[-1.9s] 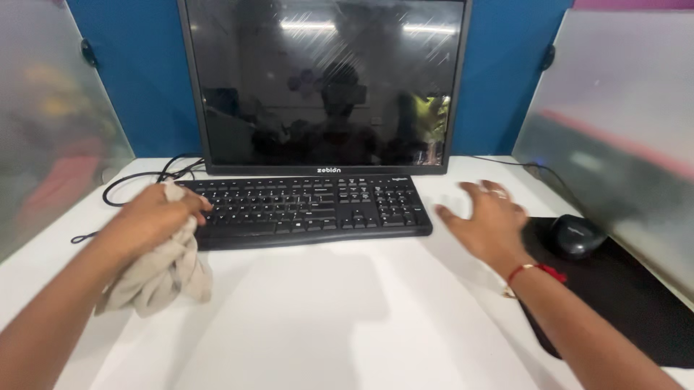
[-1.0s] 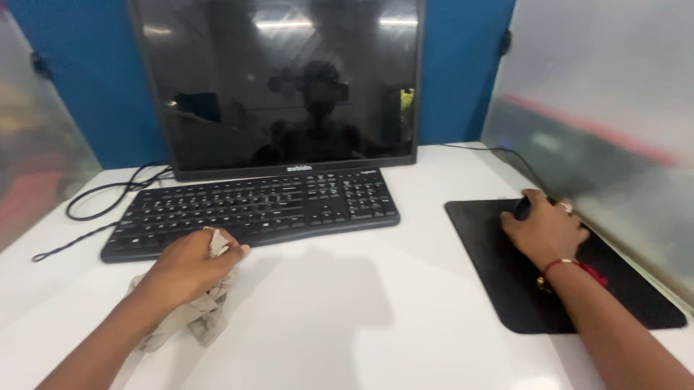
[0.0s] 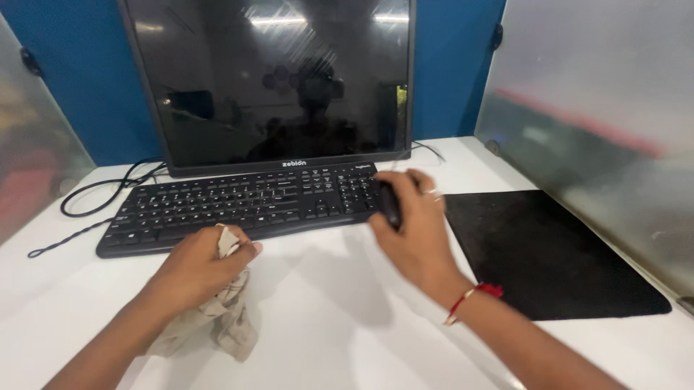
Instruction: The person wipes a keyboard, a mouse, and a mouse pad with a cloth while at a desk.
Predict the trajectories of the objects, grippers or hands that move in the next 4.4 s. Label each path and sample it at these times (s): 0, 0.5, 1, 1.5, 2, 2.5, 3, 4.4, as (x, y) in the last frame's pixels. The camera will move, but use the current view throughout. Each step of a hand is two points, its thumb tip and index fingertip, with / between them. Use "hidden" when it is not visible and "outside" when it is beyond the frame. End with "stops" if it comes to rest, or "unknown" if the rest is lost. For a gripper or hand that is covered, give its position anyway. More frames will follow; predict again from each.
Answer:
beige cloth: (214, 303) (222, 297) (237, 289) (324, 226) (326, 255) (322, 266) (314, 253) (348, 295)
black wired mouse: (389, 204) (300, 281) (303, 292) (317, 300) (322, 288) (315, 289) (308, 290) (309, 273)
left hand: (262, 246)/(248, 259) (254, 230)/(250, 246) (251, 214)/(261, 228) (261, 201)/(288, 206) (319, 326)/(301, 238) (330, 327)/(316, 250) (325, 326)/(311, 250) (325, 323)/(283, 220)
right hand: (380, 216)/(383, 176) (293, 308)/(286, 257) (289, 305)/(295, 250) (324, 219)/(312, 188) (351, 261)/(319, 245) (330, 276)/(315, 264) (323, 267)/(315, 261) (361, 296)/(346, 300)

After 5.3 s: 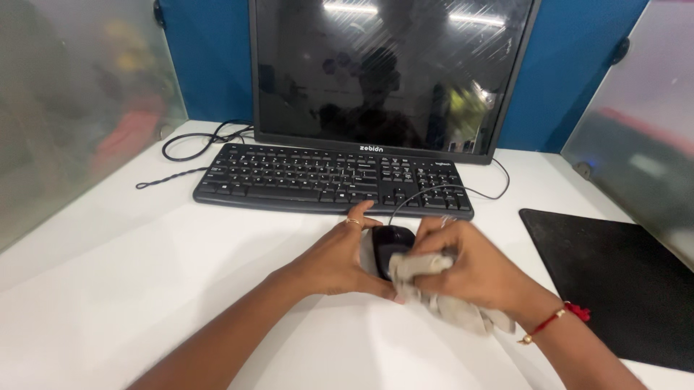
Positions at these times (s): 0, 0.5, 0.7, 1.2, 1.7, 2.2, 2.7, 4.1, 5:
beige cloth: (434, 287) (380, 236) (382, 247) (445, 269) (434, 258) (457, 276) (414, 208) (365, 215) (374, 218)
black wired mouse: (394, 251) (393, 268) (392, 269) (397, 259) (399, 261) (387, 253) (393, 245) (355, 240) (353, 241)
left hand: (395, 306)/(364, 204) (393, 311)/(382, 234) (396, 308)/(377, 226) (394, 307)/(364, 205) (401, 310)/(377, 213) (401, 294)/(385, 218) (369, 203)/(414, 244) (351, 208)/(376, 216) (349, 203)/(375, 214)
right hand: (418, 287)/(408, 273) (389, 251)/(378, 243) (393, 257)/(373, 246) (447, 269)/(430, 265) (423, 234)/(418, 246) (437, 238)/(423, 248) (420, 222)/(410, 196) (371, 247)/(368, 221) (384, 257)/(367, 225)

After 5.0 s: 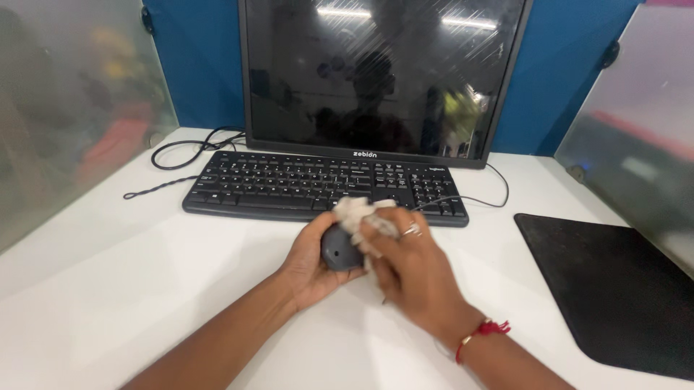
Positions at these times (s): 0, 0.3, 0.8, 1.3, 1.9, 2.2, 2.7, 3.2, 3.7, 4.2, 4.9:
beige cloth: (365, 222) (410, 223) (356, 233) (386, 228) (346, 236) (379, 232) (364, 227) (355, 229) (380, 227) (399, 249) (335, 259)
black wired mouse: (345, 246) (363, 240) (357, 234) (352, 240) (363, 234) (357, 249) (355, 249) (358, 245) (356, 249) (361, 247) (367, 233)
left hand: (341, 208)/(368, 218) (361, 219)/(379, 220) (342, 207)/(366, 222) (347, 210)/(373, 216) (340, 210)/(372, 207) (337, 195)/(378, 210) (337, 196)/(380, 212) (317, 188)/(382, 205) (333, 192)/(379, 211) (335, 192)/(386, 210) (325, 192)/(378, 207)
right hand: (376, 261)/(359, 230) (411, 232)/(407, 208) (359, 280)/(334, 239) (388, 265)/(369, 232) (352, 281)/(332, 256) (376, 245)/(366, 219) (378, 267)/(358, 226) (355, 275)/(337, 245) (369, 242)/(372, 211) (393, 225)/(391, 210) (358, 296)/(325, 272)

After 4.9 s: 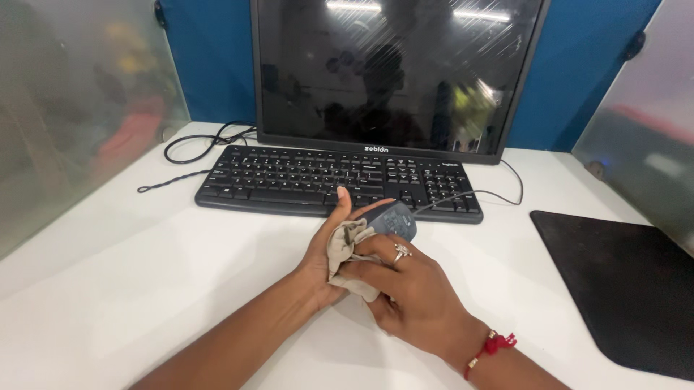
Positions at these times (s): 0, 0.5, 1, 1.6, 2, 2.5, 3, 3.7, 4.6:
beige cloth: (350, 258) (378, 247) (368, 243) (406, 234) (363, 253) (377, 249) (417, 232) (427, 232) (426, 224)
black wired mouse: (382, 231) (372, 234) (378, 231) (369, 240) (379, 228) (368, 233) (371, 240) (376, 239) (376, 244)
left hand: (339, 189)/(393, 204) (343, 192)/(387, 203) (348, 188)/(393, 205) (357, 199)/(389, 204) (356, 197)/(389, 201) (361, 198)/(392, 198) (358, 202)/(389, 205) (363, 201)/(394, 202) (374, 216)/(393, 213)
right hand: (373, 295)/(340, 271) (381, 274)/(365, 248) (382, 274)/(364, 243) (400, 235)/(403, 219) (376, 286)/(360, 254) (377, 280)/(368, 257) (414, 242)/(411, 216) (418, 232)/(424, 215) (427, 223)/(425, 204)

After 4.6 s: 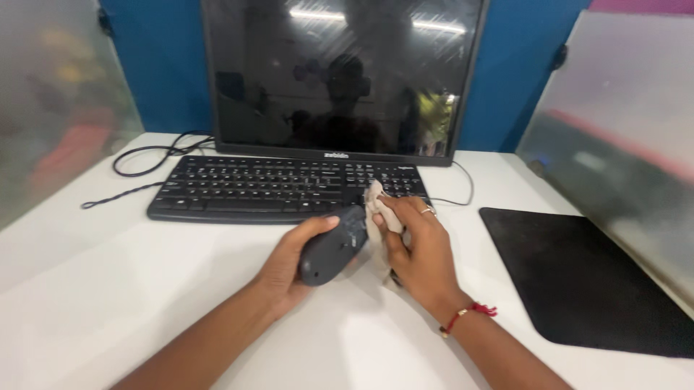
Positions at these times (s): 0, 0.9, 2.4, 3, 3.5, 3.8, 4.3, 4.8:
beige cloth: (380, 222) (296, 256) (401, 241) (369, 292) (342, 242) (362, 216) (349, 226) (327, 215)
black wired mouse: (334, 245) (334, 227) (347, 250) (353, 229) (379, 211) (393, 219) (377, 214) (355, 247)
left hand: (330, 218)/(351, 213) (311, 211)/(334, 222) (346, 221)/(354, 210) (351, 216)/(336, 192) (329, 230)/(333, 213) (359, 236)/(343, 192) (347, 223)/(345, 195) (319, 202)/(326, 193)
right hand: (380, 222)/(379, 203) (323, 308)/(285, 277) (406, 191)/(403, 193) (361, 212)/(340, 234) (401, 194)/(374, 199) (397, 208)/(372, 208) (377, 212)/(355, 228) (363, 231)/(342, 235)

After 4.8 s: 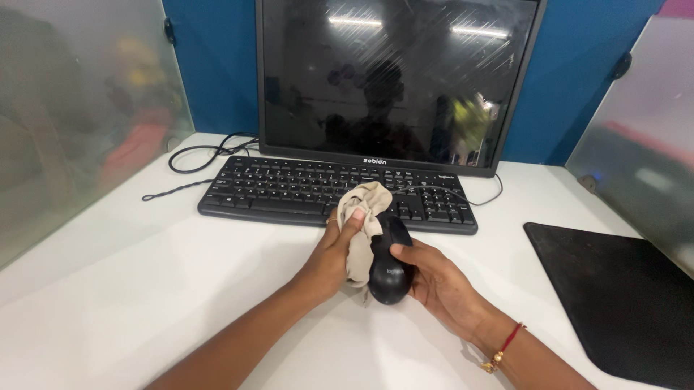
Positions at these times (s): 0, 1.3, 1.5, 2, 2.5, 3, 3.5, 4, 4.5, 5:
beige cloth: (362, 225) (379, 224) (345, 205) (411, 241) (372, 229) (426, 250) (397, 232) (351, 216) (363, 232) (360, 225)
black wired mouse: (390, 260) (399, 263) (392, 253) (389, 263) (386, 272) (395, 272) (404, 271) (386, 260) (375, 293) (376, 290)
left hand: (356, 212)/(362, 203) (372, 223)/(371, 196) (343, 202)/(340, 180) (415, 272)/(412, 219) (371, 224)/(367, 207) (414, 286)/(429, 228) (400, 248)/(407, 216) (344, 207)/(343, 189) (378, 230)/(367, 203) (343, 209)/(350, 184)
right hand: (401, 244)/(377, 247) (412, 226)/(377, 245) (418, 226)/(376, 239) (411, 239)/(386, 240) (399, 237)/(367, 250) (426, 244)/(393, 241) (415, 237)/(384, 240) (413, 236)/(373, 234) (375, 258)/(370, 249) (376, 264)/(395, 259)

